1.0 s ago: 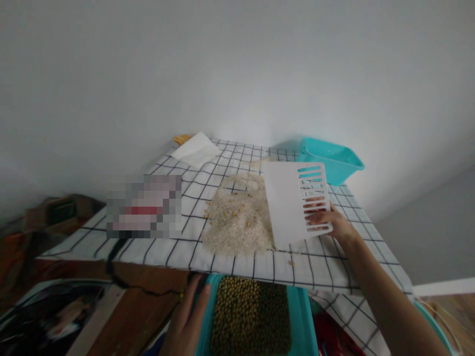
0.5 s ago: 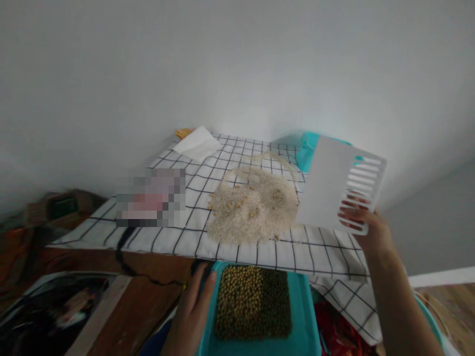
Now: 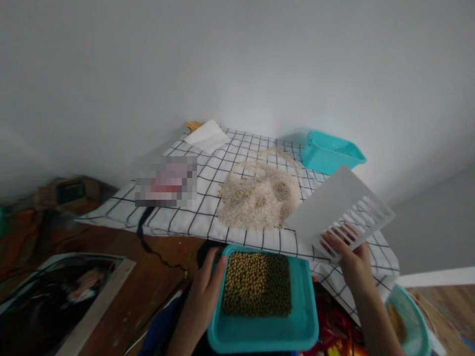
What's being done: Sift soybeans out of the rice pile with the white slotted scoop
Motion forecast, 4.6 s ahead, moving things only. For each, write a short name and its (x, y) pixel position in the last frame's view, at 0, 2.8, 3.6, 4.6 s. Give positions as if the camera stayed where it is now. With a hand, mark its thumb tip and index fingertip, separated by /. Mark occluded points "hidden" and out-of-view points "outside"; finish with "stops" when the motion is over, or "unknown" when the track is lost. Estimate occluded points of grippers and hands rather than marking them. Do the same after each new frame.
white slotted scoop: (339, 215) (318, 184) (326, 193) (340, 226)
right hand: (324, 236)/(331, 230) (309, 203)/(314, 206) (315, 215)/(324, 214) (327, 249)/(336, 241)

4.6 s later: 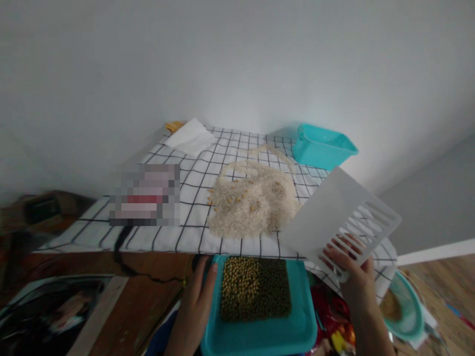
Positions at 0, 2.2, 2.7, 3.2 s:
white slotted scoop: (341, 223) (324, 220) (316, 222) hidden
left hand: (211, 275)/(211, 259) (201, 265)/(202, 256) (201, 275)/(205, 259) (202, 274)/(207, 261)
right hand: (329, 249)/(337, 239) (314, 247)/(322, 236) (307, 250)/(315, 237) unknown

